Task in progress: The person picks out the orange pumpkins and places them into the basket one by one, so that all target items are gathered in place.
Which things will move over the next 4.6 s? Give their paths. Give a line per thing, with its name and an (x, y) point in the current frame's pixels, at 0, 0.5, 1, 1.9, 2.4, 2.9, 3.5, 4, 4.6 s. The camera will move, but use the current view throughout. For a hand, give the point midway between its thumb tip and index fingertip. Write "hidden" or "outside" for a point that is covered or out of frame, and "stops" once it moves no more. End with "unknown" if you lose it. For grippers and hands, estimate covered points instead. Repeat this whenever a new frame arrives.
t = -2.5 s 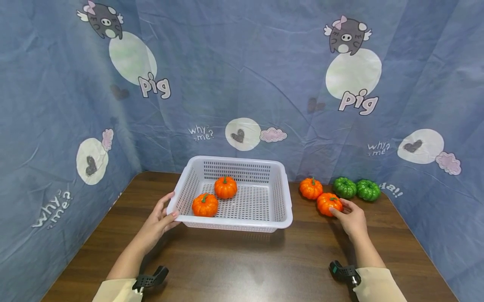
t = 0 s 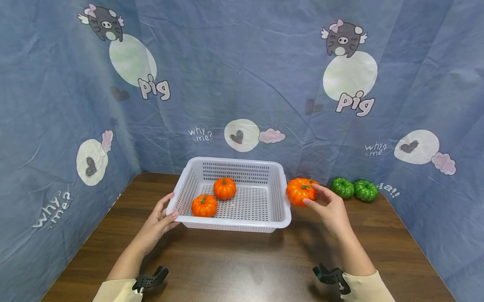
orange pumpkin: (300, 192) (285, 193) (272, 193) (253, 193) (248, 196) (245, 201) (244, 206) stops
right hand: (299, 191) (285, 193) (271, 192) (252, 191) (245, 192) (242, 196) (240, 200) (241, 203) (243, 204)

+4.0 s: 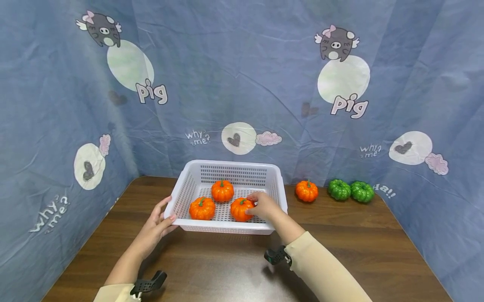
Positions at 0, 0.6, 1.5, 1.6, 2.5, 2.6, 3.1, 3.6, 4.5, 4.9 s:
right hand: (239, 205) (240, 206) (241, 204) (241, 202) (253, 189) (255, 189) (268, 190) (286, 189) (304, 189) (305, 189)

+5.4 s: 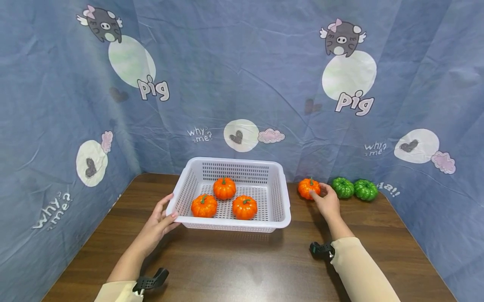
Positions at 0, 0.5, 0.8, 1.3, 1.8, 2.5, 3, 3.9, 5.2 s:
orange pumpkin: (309, 189) (309, 189) (309, 189) (309, 189) (310, 190) (313, 189) (312, 190) (304, 189) (275, 175)
right hand: (307, 187) (306, 187) (306, 187) (305, 187) (307, 188) (310, 186) (310, 187) (301, 186) (272, 171)

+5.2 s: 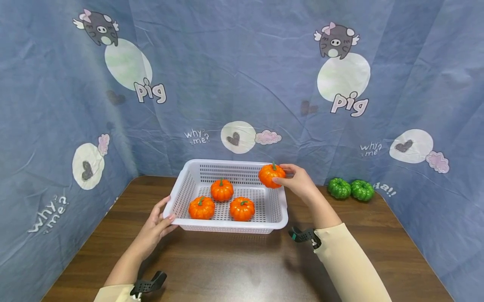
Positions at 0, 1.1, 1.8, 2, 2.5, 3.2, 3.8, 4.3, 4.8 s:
orange pumpkin: (271, 176) (255, 179) (249, 184) (248, 185) (247, 188) stops
right hand: (269, 173) (251, 176) (244, 180) (243, 181) (242, 183) (243, 186) (244, 186) (244, 175) (245, 169)

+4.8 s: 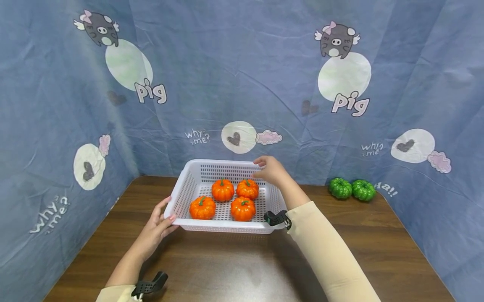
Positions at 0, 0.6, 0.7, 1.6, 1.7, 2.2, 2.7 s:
right hand: (245, 169) (255, 174) (257, 175) (282, 194) (284, 196) (291, 201) (302, 206)

